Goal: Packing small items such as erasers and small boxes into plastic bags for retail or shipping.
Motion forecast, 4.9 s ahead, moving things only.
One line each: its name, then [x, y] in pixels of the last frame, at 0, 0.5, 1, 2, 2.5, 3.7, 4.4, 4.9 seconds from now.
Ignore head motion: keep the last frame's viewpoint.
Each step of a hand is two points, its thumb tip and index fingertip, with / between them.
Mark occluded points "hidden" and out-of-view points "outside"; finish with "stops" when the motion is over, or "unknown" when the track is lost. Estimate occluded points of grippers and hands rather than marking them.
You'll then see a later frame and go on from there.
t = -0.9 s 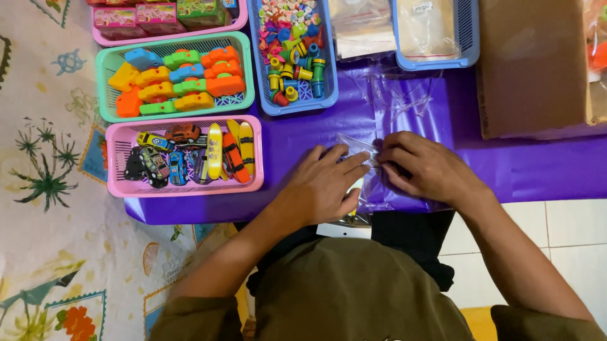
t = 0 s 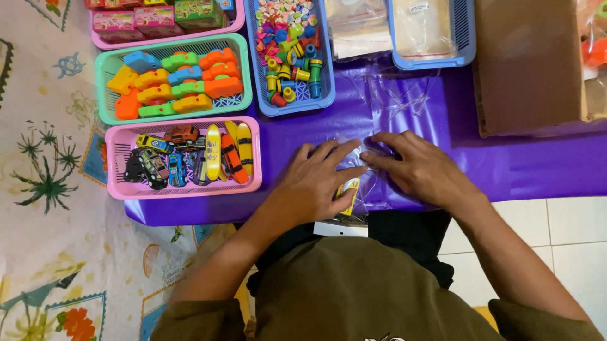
clear plastic bag with small yellow box: [350, 189] [349, 189] [349, 189] [368, 184] [365, 187] [359, 188] [359, 188] [372, 178]
left hand: [353, 190]/[361, 171] [351, 190]/[359, 169] [350, 192]/[363, 167] [360, 148]/[359, 142] [355, 160]/[356, 153] [354, 169]/[355, 160] [350, 163]/[355, 156] [365, 163]/[367, 138]
right hand: [384, 161]/[365, 158] [399, 158]/[377, 154] [400, 149]/[380, 148] [373, 144]/[377, 127] [371, 163]/[374, 160] [379, 165]/[380, 163] [388, 163]/[388, 166] [405, 146]/[401, 148]

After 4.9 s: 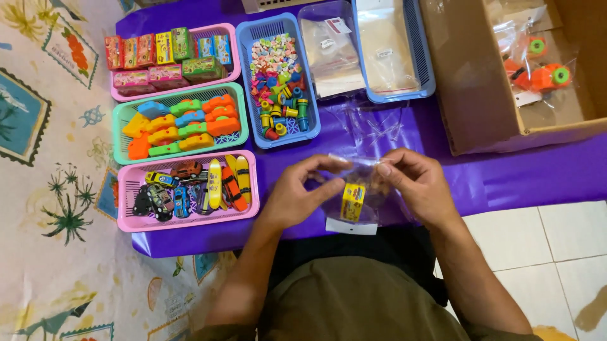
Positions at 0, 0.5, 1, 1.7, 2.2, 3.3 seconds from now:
clear plastic bag with small yellow box: [354, 196] [363, 172] [361, 172] [362, 171] [428, 158] hidden
left hand: [346, 183]/[346, 162] [354, 204]/[348, 172] [350, 193]/[347, 167] [350, 190]/[344, 168] [362, 192]/[361, 170] [366, 205]/[373, 183]
right hand: [381, 167]/[378, 169] [416, 151]/[404, 145] [368, 174]/[366, 159] [369, 178]/[377, 154] [427, 173]/[439, 137] [519, 92]/[487, 101]

